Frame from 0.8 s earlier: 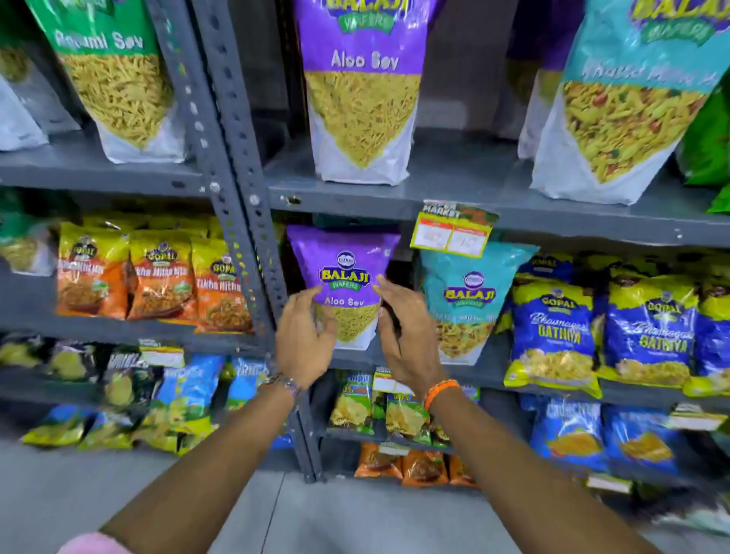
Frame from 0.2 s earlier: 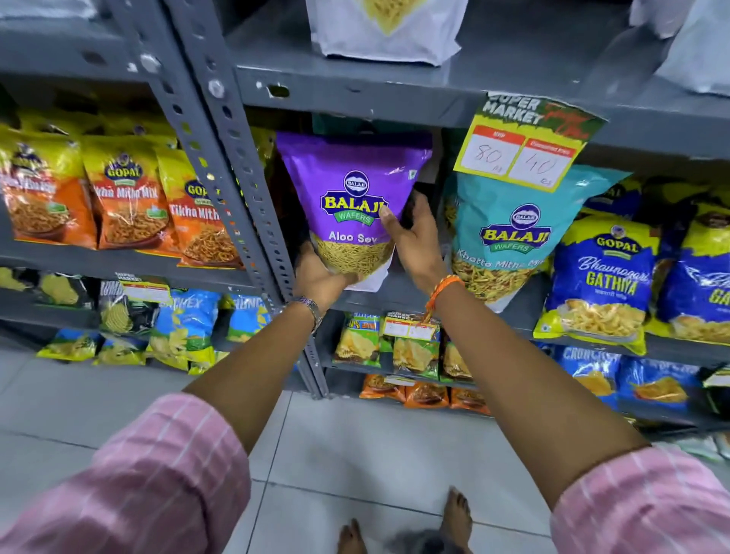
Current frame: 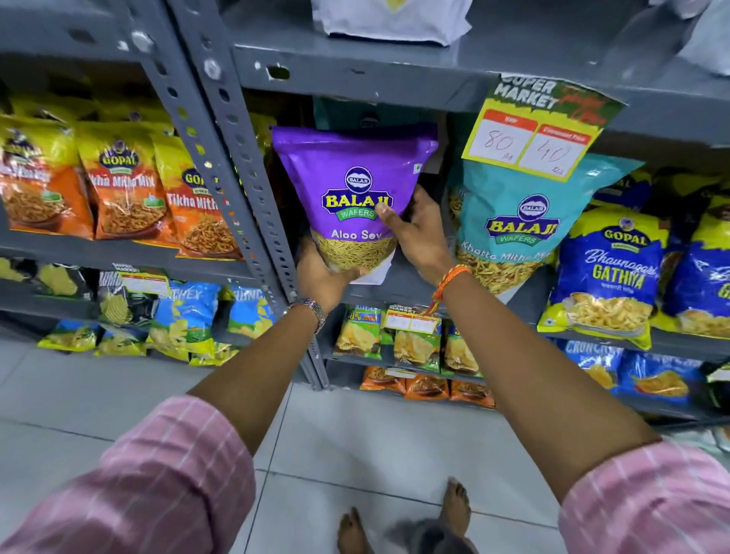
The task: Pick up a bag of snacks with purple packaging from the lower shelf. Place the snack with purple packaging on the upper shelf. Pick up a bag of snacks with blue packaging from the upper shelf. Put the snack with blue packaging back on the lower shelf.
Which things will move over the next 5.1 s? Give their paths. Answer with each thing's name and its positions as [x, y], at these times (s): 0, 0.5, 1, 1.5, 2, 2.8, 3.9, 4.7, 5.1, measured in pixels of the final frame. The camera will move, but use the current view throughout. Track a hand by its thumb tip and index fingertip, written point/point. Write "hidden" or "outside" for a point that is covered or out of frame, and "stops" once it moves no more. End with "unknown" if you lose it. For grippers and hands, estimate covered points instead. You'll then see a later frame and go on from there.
purple Balaji Aloo Sev snack bag: [355, 206] [356, 256] [535, 96] outside outside outside stops
teal-blue Balaji Khatta Mitha Mix snack bag: [709, 41] [709, 41] [709, 41] [709, 41] [709, 41] outside outside [378, 251] [365, 222]
left hand: [374, 267]/[334, 241] [367, 335]/[325, 299] [524, 353]/[430, 241] outside outside outside outside [376, 355]/[335, 281] [374, 295]/[328, 248]
right hand: [381, 210]/[392, 193] [387, 259]/[394, 240] outside unknown

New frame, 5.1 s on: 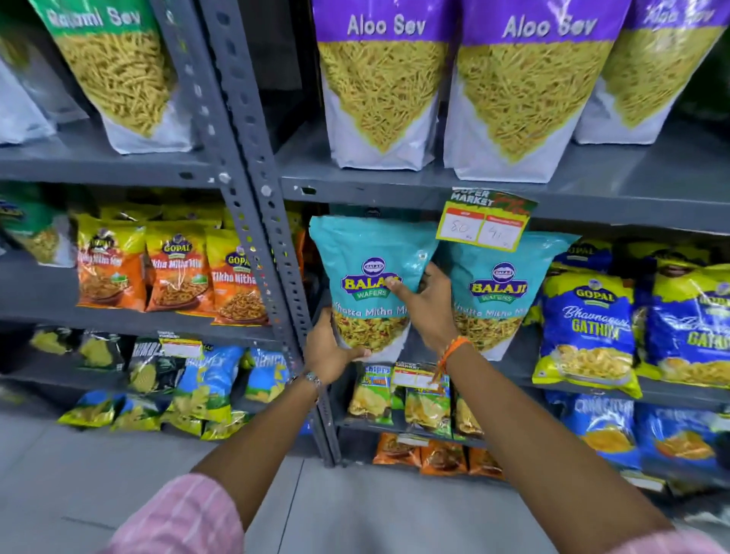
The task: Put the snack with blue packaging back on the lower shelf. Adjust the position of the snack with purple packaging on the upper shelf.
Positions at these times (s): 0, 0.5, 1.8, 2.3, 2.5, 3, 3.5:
purple Balaji Aloo Sev snack bag: [527, 63] [527, 63] [527, 63] [551, 9] outside [724, 15] [728, 12]
teal-blue Balaji Khatta Mitha Mix snack bag: [371, 289] [370, 275] [424, 253] stops
left hand: [380, 348]/[341, 310] [369, 335]/[344, 298] [498, 172]/[451, 117] [531, 159]/[469, 80] [589, 140]/[526, 74] [692, 149]/[613, 84] [677, 158]/[617, 94]
right hand: [389, 282]/[400, 265] [385, 272]/[394, 256] [601, 49]/[655, 6] [570, 50]/[580, 24] [653, 20]/[660, 0] outside outside

